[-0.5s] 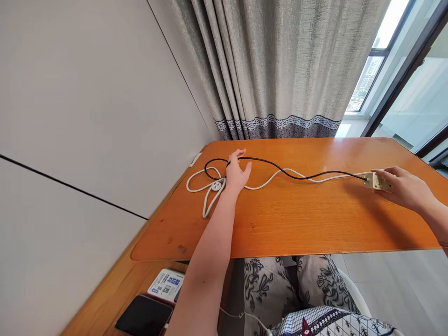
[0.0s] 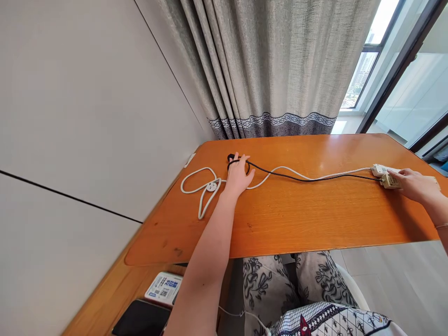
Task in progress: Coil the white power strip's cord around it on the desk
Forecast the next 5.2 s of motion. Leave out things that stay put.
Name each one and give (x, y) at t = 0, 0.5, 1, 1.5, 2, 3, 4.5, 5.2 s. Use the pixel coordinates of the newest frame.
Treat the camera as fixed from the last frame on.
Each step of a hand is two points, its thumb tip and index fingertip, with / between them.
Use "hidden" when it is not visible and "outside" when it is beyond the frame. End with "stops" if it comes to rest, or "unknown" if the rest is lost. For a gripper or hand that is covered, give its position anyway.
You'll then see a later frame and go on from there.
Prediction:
white power strip with white cord: (389, 172) (389, 172) (389, 172) (389, 172) (368, 174) (289, 181) (271, 178) (260, 170)
cream power strip with black cord: (400, 183) (402, 183) (404, 183) (404, 183) (383, 187) (310, 195) (279, 200) (271, 185)
left hand: (253, 170)/(250, 158) (260, 176)/(258, 167) (261, 178)/(265, 166) (276, 189)/(279, 166) (262, 166)/(263, 167) (286, 178)/(280, 182) (244, 152)/(246, 169) (228, 146)/(236, 159)

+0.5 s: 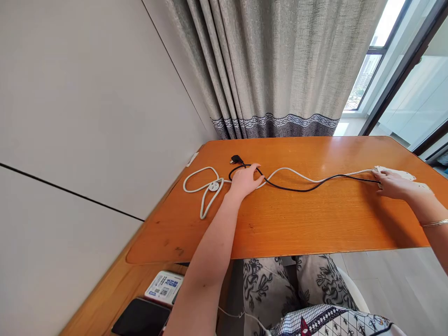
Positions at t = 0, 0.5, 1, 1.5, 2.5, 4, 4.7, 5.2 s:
white power strip with white cord: (394, 174) (394, 174) (394, 174) (375, 177) (293, 182) (274, 179) (264, 171) hidden
cream power strip with black cord: (407, 186) (409, 186) (409, 186) (388, 190) (313, 196) (281, 201) (273, 186) (277, 165)
left hand: (263, 177)/(261, 167) (264, 178)/(268, 166) (279, 190)/(282, 167) (265, 167)/(266, 167) (289, 179)/(283, 183) (247, 153)/(250, 170) (232, 146)/(239, 159) (229, 127)/(237, 140)

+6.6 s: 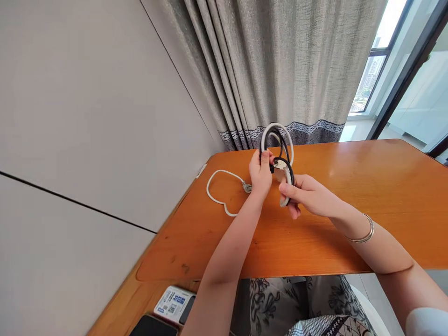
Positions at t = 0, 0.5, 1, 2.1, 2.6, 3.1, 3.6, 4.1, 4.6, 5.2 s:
white power strip with white cord: hidden hidden hidden hidden (307, 163) (304, 170) (321, 181) (322, 178) (324, 177) hidden
cream power strip with black cord: (282, 172) (293, 180) (293, 178) (288, 179) (316, 182) (316, 183) (321, 182) stops
left hand: (264, 149)/(271, 157) (276, 170)/(281, 164) (276, 149)/(275, 165) (254, 141)/(279, 159) (274, 162)/(274, 156) (279, 188)/(278, 185) (287, 177)/(291, 159) (296, 172)/(305, 167) (288, 163)/(295, 160) (286, 161)/(294, 158)
right hand: (273, 186)/(283, 200) (272, 110)/(272, 121) (279, 133)/(272, 134) (281, 165)/(271, 152) (277, 174)/(261, 166) (277, 183)/(263, 184) (283, 175)/(279, 180) (286, 174)/(283, 175) (282, 171)/(281, 172) (285, 166)/(284, 168)

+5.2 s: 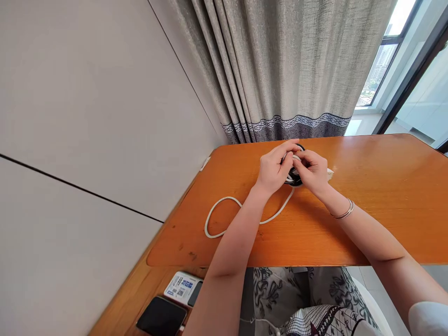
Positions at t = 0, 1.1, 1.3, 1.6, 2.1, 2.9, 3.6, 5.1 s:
white power strip with white cord: hidden hidden hidden (320, 195) (321, 197) (321, 185) (307, 187) (290, 189)
cream power strip with black cord: (329, 173) hidden hidden hidden hidden (321, 190) (302, 188) (288, 189)
left hand: (292, 152)/(300, 150) (303, 173)/(303, 147) (304, 182)/(307, 156) (303, 196)/(312, 186) (298, 175)/(310, 168) (309, 173)/(304, 157) (293, 153)/(282, 145) (255, 164)/(259, 163)
right hand: (291, 158)/(289, 160) (302, 148)/(299, 151) (300, 151)/(299, 155) (297, 154)/(296, 158) (300, 149)/(299, 149) (320, 133)/(321, 120) (284, 175)/(279, 153) (274, 178)/(277, 158)

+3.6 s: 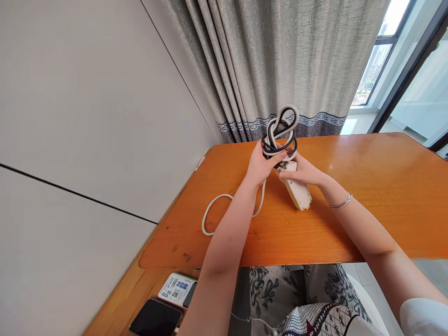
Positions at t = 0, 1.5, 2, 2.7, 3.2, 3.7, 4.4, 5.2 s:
white power strip with white cord: (301, 187) (285, 189) (283, 189) (276, 181) (258, 188) (224, 188) (212, 187) (209, 186)
cream power strip with black cord: (296, 188) (282, 189) (280, 190) (269, 178) (253, 186) (216, 187) (201, 190) (192, 192)
left hand: (287, 152)/(276, 145) (251, 164)/(254, 163) (276, 177)/(281, 158) (279, 176)/(277, 149) (263, 178)/(259, 154) (220, 177)/(208, 168) (217, 190)/(201, 169) (275, 181)/(279, 176)
right hand: (278, 174)/(274, 153) (269, 178)/(272, 157) (276, 164)/(280, 159) (278, 173)/(282, 148) (266, 186)/(270, 161) (263, 197)/(260, 189) (264, 199)/(260, 195) (277, 186)/(273, 178)

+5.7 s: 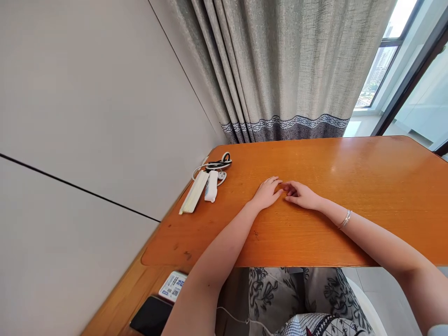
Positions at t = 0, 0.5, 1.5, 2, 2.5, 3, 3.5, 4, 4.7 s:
white power strip with white cord: (211, 186) (211, 186) (211, 186) (211, 186) (211, 186) (211, 186) (211, 182) (223, 179) (268, 179)
cream power strip with black cord: (195, 191) (195, 191) (195, 191) (195, 191) (195, 191) (195, 191) (192, 194) (209, 187) (252, 177)
right hand: (285, 199)/(281, 187) (292, 201)/(287, 199) (293, 203)/(287, 201) (292, 203)/(287, 201) (292, 203)/(287, 201) (292, 202)/(287, 201) (292, 203)/(287, 201) (291, 201)/(287, 197) (305, 173)/(299, 175)

